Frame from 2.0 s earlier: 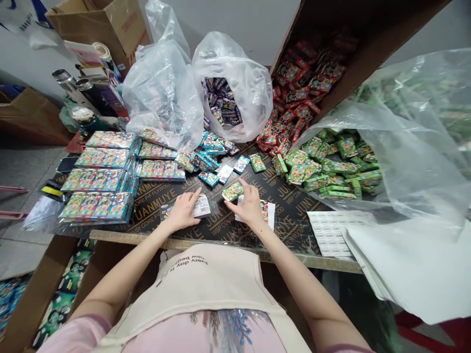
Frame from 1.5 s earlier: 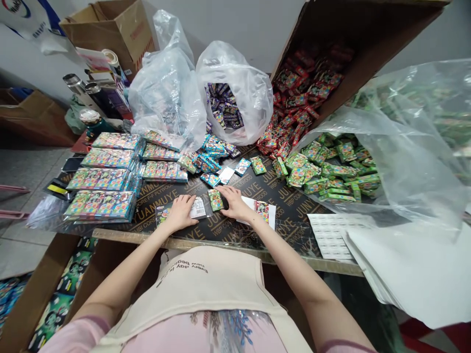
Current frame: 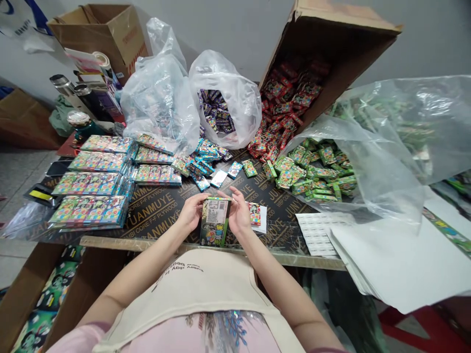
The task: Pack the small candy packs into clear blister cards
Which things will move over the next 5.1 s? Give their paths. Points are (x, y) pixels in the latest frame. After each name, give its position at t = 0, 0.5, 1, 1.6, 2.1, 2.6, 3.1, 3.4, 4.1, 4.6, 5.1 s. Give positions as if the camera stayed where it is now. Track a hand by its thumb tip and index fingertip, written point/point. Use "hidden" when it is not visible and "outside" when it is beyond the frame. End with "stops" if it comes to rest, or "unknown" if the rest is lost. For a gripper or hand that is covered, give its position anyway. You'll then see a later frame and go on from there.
clear sleeve with printed card: (215, 222) (217, 221) (225, 221) (224, 220) (222, 219) (220, 221) (217, 222) (219, 222) (193, 215) (207, 216) (198, 220)
white sticker sheet with red pack: (255, 217) (255, 217) (255, 217) (249, 215) (246, 215) (250, 214) (251, 214) (251, 214) (247, 215) (243, 211) (247, 210)
left hand: (209, 195)/(209, 195) (215, 198)/(213, 196) (218, 203)/(222, 203) (218, 201)/(222, 202) (217, 201)/(221, 202) (218, 201)/(217, 202) (217, 202)/(216, 203) (218, 203)/(220, 202) (200, 235)/(212, 222) (210, 200)/(212, 194) (203, 202)/(200, 202)
right hand: (231, 193)/(231, 187) (226, 196)/(226, 196) (243, 203)/(238, 194) (251, 208)/(255, 197) (248, 203)/(248, 206) (241, 189)/(248, 186) (218, 198)/(220, 186) (219, 196)/(221, 186) (252, 202)/(252, 206) (252, 195)/(253, 198) (209, 194)/(212, 183)

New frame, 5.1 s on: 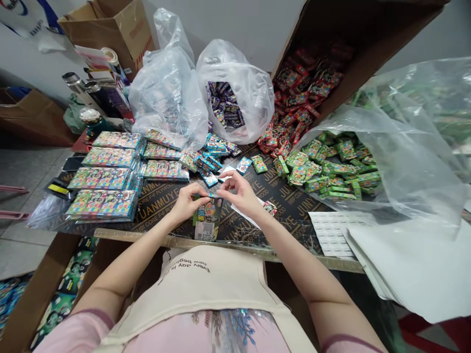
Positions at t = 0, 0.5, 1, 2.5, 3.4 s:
clear sleeve with printed card: (207, 217) (200, 217) (200, 217) (165, 165) (168, 165)
left hand: (211, 198)/(208, 198) (208, 202)/(203, 197) (211, 199)/(204, 195) (184, 175)/(183, 170) (169, 167)/(171, 165)
right hand: (217, 190)/(220, 179) (205, 193)/(203, 176) (206, 192)/(210, 179) (163, 182)/(160, 168) (338, 214)/(336, 207)

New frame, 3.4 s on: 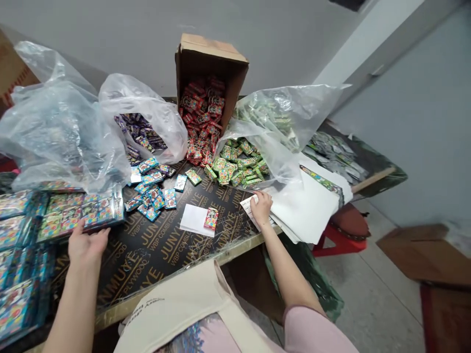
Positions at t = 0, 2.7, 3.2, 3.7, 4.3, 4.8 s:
bunch of empty clear sleeves: hidden (323, 162) (370, 145) (252, 177) (228, 184) (215, 194)
right hand: (253, 197)/(251, 193) (325, 161)/(323, 156) (365, 158)/(370, 158) (265, 190)/(267, 185) (256, 177)/(256, 178) (217, 212)/(220, 201)

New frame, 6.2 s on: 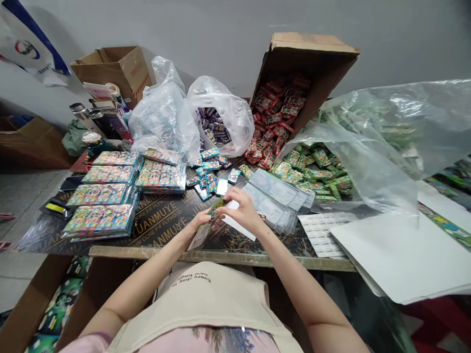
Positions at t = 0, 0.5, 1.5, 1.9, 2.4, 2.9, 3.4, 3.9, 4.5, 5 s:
clear sleeve with printed card: (207, 223) (205, 219) (212, 219) (211, 223) (208, 223) (209, 226) (189, 208) (185, 229) (189, 229) (190, 222)
blue candy pack: hidden hidden hidden hidden hidden (209, 182) (210, 180) (199, 213) (229, 214) (222, 223)
left hand: (211, 216)/(223, 210) (210, 208)/(215, 210) (208, 222)/(211, 214) (201, 202)/(207, 206) (205, 208)/(205, 205) (206, 213)/(208, 213) (168, 200)/(166, 201) (201, 201)/(202, 207) (208, 233)/(215, 215) (206, 235)/(209, 198)
right hand: (215, 207)/(222, 202) (218, 199)/(224, 181) (220, 208)/(218, 201) (230, 195)/(218, 200) (219, 207)/(216, 204) (219, 215)/(215, 212) (208, 184)/(217, 172) (203, 218)/(202, 208) (228, 225)/(228, 205) (219, 237)/(221, 212)

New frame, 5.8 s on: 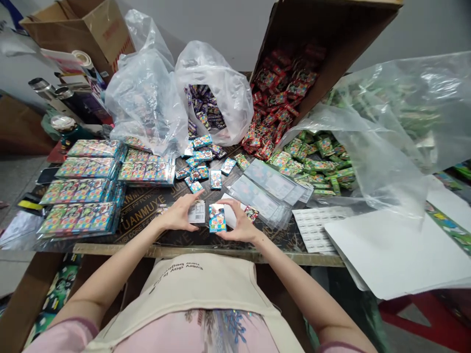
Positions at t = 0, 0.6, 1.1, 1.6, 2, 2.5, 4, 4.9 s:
clear sleeve with printed card: (183, 213) (180, 225) (180, 217) (179, 226) (174, 238) (175, 242) (174, 226) (171, 221)
blue candy pack: (217, 218) (214, 223) (209, 218) (207, 225) (205, 233) (206, 239) hidden hidden
purple candy pack: hidden hidden hidden hidden (215, 154) (215, 154) (216, 151) (214, 179)
left hand: (196, 227)/(203, 190) (193, 240)/(202, 200) (197, 232)/(191, 188) (196, 240)/(199, 202) (195, 220)/(195, 223) (195, 224)/(195, 227) (196, 218)/(199, 202) (189, 234)/(197, 220)
right hand: (219, 232)/(218, 205) (216, 236)/(213, 206) (209, 232)/(209, 207) (208, 236)/(205, 215) (206, 246)/(204, 224) (208, 252)/(206, 232) (214, 166)/(217, 153) (216, 192)/(211, 172)

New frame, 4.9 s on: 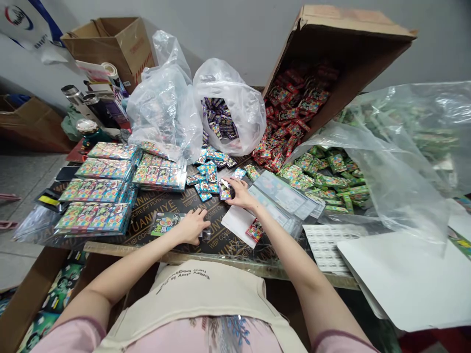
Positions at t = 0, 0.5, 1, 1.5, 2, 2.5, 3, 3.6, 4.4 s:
clear sleeve with printed card: (180, 226) (181, 221) (185, 222) (189, 219) (189, 228) (188, 224) (184, 226) (190, 223) (187, 221)
purple candy pack: (226, 187) (216, 222) (219, 226) (216, 219) hidden hidden hidden hidden hidden
red candy pack: hidden hidden hidden hidden (276, 164) (258, 166) (223, 221) (220, 223) hidden
left hand: (197, 241)/(206, 226) (205, 233)/(208, 198) (208, 238)/(208, 196) (210, 234)/(210, 196) (213, 232)/(215, 221) (222, 222)/(220, 205) (219, 220)/(216, 211) (202, 236)/(205, 200) (203, 232)/(206, 205)
right hand: (226, 200)/(222, 179) (214, 233)/(215, 209) (216, 238)/(216, 214) (212, 233)/(220, 205) (263, 174)/(268, 162) (248, 176)/(261, 152) (224, 232)/(226, 205) (216, 241)/(218, 207) (301, 175)/(312, 169)

